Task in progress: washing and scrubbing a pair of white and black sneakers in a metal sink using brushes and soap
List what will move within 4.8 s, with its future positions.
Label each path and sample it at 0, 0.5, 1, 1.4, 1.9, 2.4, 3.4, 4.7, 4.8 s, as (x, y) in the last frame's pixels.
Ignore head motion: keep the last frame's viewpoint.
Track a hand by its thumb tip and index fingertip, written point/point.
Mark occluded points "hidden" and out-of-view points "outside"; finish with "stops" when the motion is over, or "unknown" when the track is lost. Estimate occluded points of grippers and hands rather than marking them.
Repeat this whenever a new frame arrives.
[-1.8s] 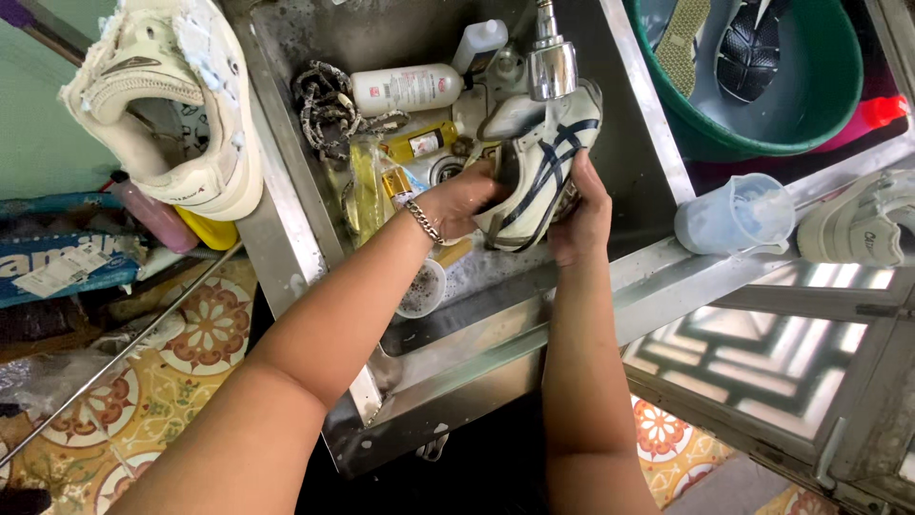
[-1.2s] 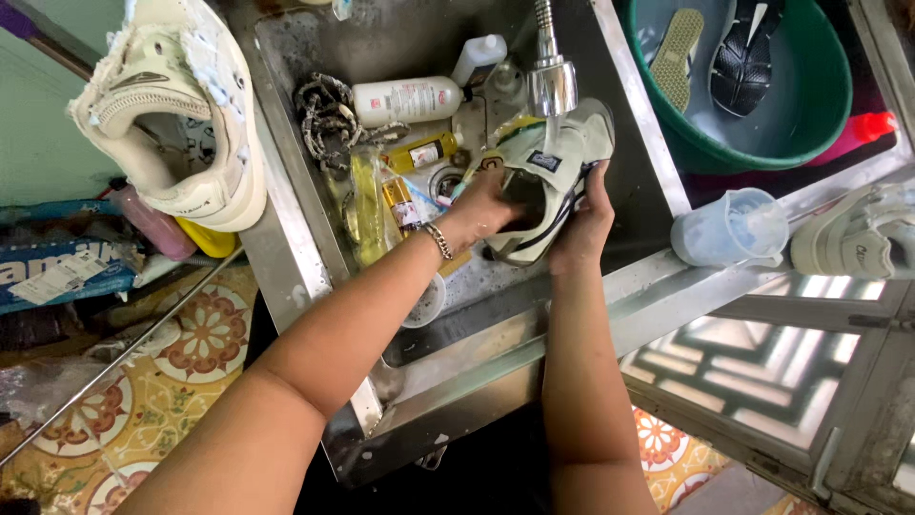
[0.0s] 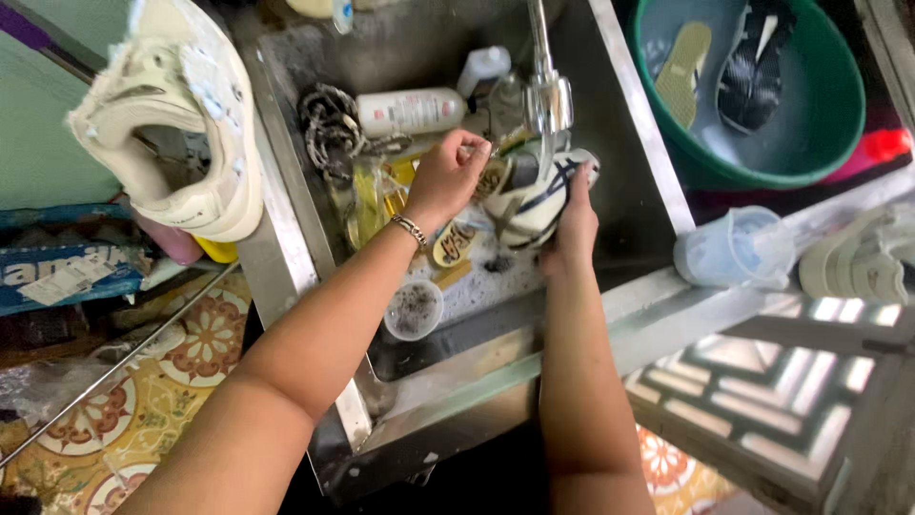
white sneaker with dark stripes: (538, 196) (595, 159) (555, 196) (497, 240) (383, 338) (369, 370) (369, 390) (382, 389) (379, 394)
left hand: (492, 145)/(486, 149) (456, 0)/outside (466, 48)/(469, 52) (510, 318)/(484, 271) (391, 452)/(395, 426) (338, 463)/(344, 472) outside/(350, 465) (346, 389)/(390, 387) (361, 382)/(397, 388)
right hand: (586, 167)/(561, 182) (577, 151)/(646, 138) (605, 164)/(565, 171) (533, 197)/(489, 204) (564, 210)/(547, 246) (490, 231)/(513, 227) (358, 427)/(354, 431) (481, 231)/(486, 225) (482, 229)/(486, 222)

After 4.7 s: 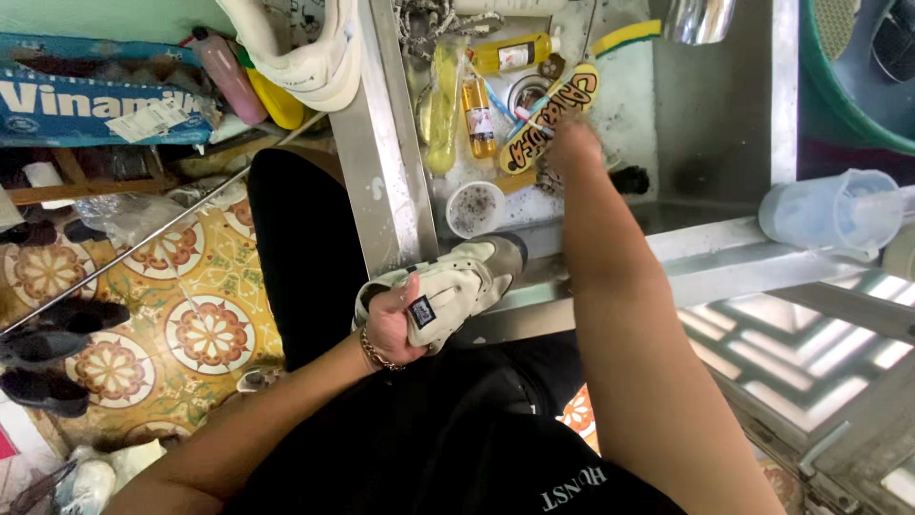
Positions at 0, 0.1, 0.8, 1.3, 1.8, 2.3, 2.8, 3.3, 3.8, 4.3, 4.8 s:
white sneaker with dark stripes: (450, 286) (448, 289) (456, 279) (433, 271) (440, 274) (450, 287) (447, 284) (446, 283) (448, 283) stops
pink-headed toothbrush: (538, 123) (536, 126) (527, 215) (544, 229) (568, 249) (544, 276) (542, 280) (535, 291) (528, 292) (528, 295) (500, 317)
left hand: (418, 279)/(457, 285) (432, 276)/(465, 287) (409, 264)/(441, 267) (376, 250)/(422, 252) (367, 240)/(421, 247) (370, 223)/(428, 243) (371, 216)/(428, 242) (372, 215)/(426, 244) (377, 214)/(431, 243) stops
right hand: (555, 145)/(561, 138) (555, 142)/(560, 135) (529, 211)/(525, 206) (505, 208)/(505, 204) (572, 252)/(572, 235) (539, 268)/(547, 268) (538, 272)/(548, 279) (533, 279)/(545, 286) (530, 276)/(543, 280) (532, 278)/(543, 281) (507, 298)/(519, 302)

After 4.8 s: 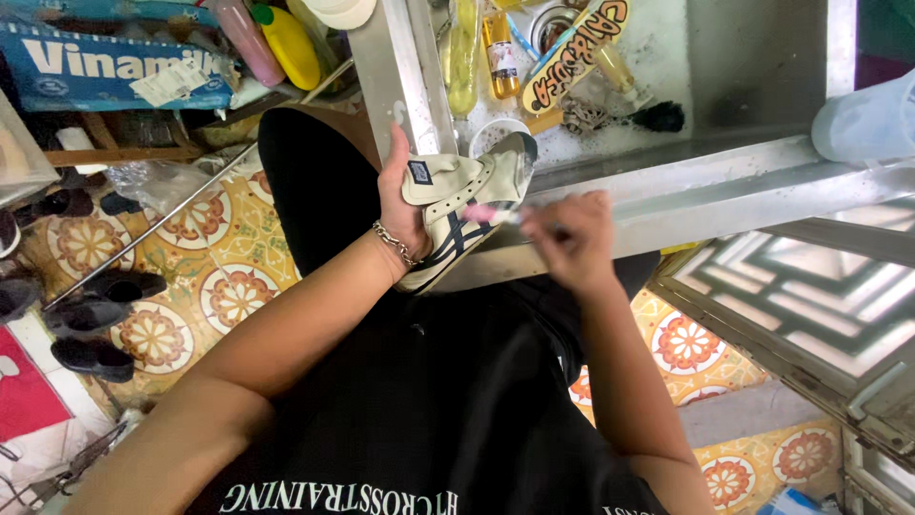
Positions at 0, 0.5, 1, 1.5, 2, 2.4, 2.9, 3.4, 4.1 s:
white sneaker with dark stripes: (467, 205) (489, 215) (494, 220) (497, 220) (499, 222) (495, 225) (464, 165) (442, 165) (476, 157)
pink-headed toothbrush: (515, 219) (578, 185) (585, 193) (578, 200) (584, 201) (600, 214) (607, 166) (580, 191) (542, 227)
left hand: (391, 133)/(446, 166) (431, 163)/(485, 185) (457, 182)/(507, 194) (466, 191)/(510, 198) (467, 189)/(515, 199) (491, 217)/(528, 211) (494, 204)/(439, 218) (457, 216)/(447, 153) (487, 260)/(485, 160)
right hand: (522, 214)/(535, 219) (571, 200)/(575, 211) (580, 209)/(584, 219) (582, 216)/(582, 227) (585, 217)/(586, 229) (610, 222)/(612, 233) (612, 181)/(621, 189) (522, 135)/(532, 138) (544, 230)/(553, 223)

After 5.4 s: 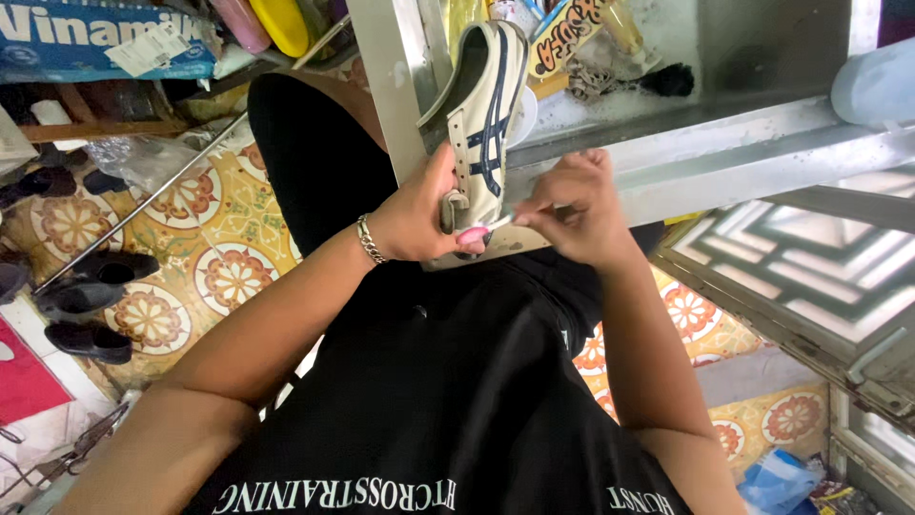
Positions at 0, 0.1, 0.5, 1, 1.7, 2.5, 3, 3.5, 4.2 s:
white sneaker with dark stripes: (480, 132) (478, 134) (481, 134) (481, 135) (476, 135) (475, 135) (476, 135) (507, 167) (532, 147)
pink-headed toothbrush: (509, 219) (539, 200) (517, 215) (531, 202) (535, 200) (533, 202) (512, 221) (583, 105) (681, 162)
left hand: (486, 243)/(468, 172) (485, 243)/(468, 176) (486, 243)/(467, 177) (485, 248)/(463, 178) (482, 243)/(464, 181) (480, 244)/(461, 180) (478, 245)/(457, 184) (472, 258)/(493, 193) (585, 175)/(572, 162)
right hand: (518, 208)/(533, 207) (526, 205)/(543, 203) (521, 207)/(540, 205) (523, 206)/(544, 204) (525, 203)/(546, 201) (521, 208)/(544, 206) (517, 207)/(541, 209) (587, 146)/(568, 118) (675, 184)/(684, 122)

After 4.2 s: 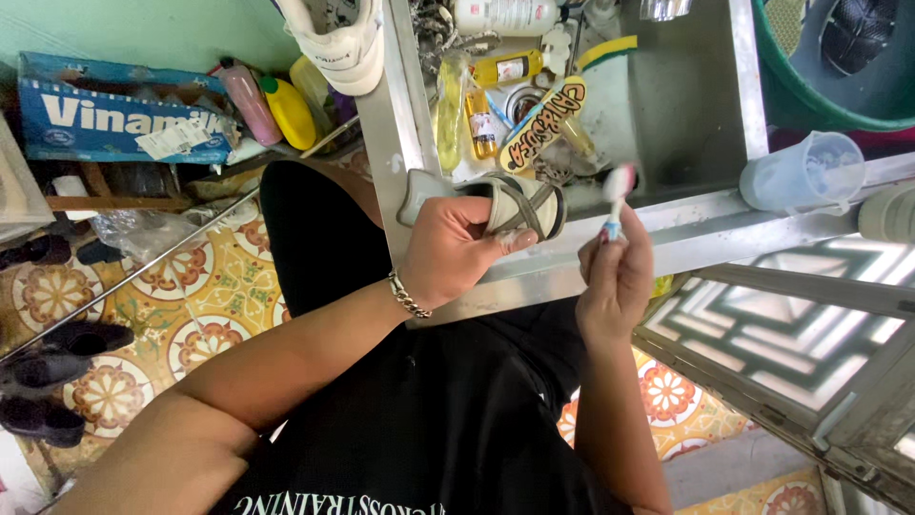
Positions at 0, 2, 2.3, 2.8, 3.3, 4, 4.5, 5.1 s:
white sneaker with dark stripes: (500, 207) (456, 191) (437, 197) (443, 221) (478, 206) (491, 220) (487, 231) (490, 233)
pink-headed toothbrush: (613, 222) (561, 68) stops
black scrubbing brush: hidden (663, 112) (542, 134) (545, 175) (549, 236) (573, 232) (552, 248) (561, 246)
left hand: (540, 228)/(531, 219) (461, 252)/(451, 228) (442, 260)/(431, 236) (460, 285)/(442, 265) (532, 256)/(497, 256) (510, 256)/(514, 242) (501, 269)/(508, 242) (496, 275)/(501, 257)
right hand: (612, 239)/(614, 195) (636, 137)/(641, 139) (569, 155)/(565, 159) (532, 196)/(528, 190) (562, 256)/(573, 257) (570, 257)/(577, 262) (559, 274)/(563, 279) (556, 267)/(563, 271)

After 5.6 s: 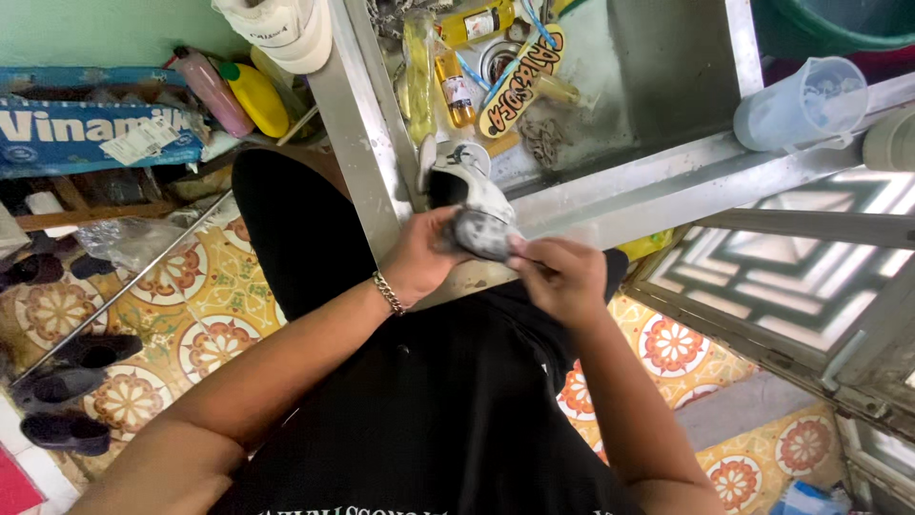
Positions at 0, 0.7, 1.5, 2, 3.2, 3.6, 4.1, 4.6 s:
white sneaker with dark stripes: (469, 200) (464, 200) (470, 194) (474, 201) (503, 156) (484, 155) (494, 151) (492, 141)
black scrubbing brush: (493, 239) (531, 228) (501, 230) (556, 216) (512, 187) (536, 180) (501, 207) (518, 182)
left hand: (476, 247)/(474, 224) (472, 250)/(472, 227) (483, 242)/(483, 221) (487, 245)/(486, 220) (480, 198)/(477, 161) (462, 187)/(464, 152) (466, 182)/(469, 141) (462, 186)/(464, 143)
right hand: (517, 250)/(527, 252) (540, 246)/(551, 249) (528, 246)/(538, 243) (549, 244)/(556, 251) (550, 210)/(553, 231) (544, 208)/(553, 225) (524, 222)/(538, 234) (539, 209)/(551, 208)

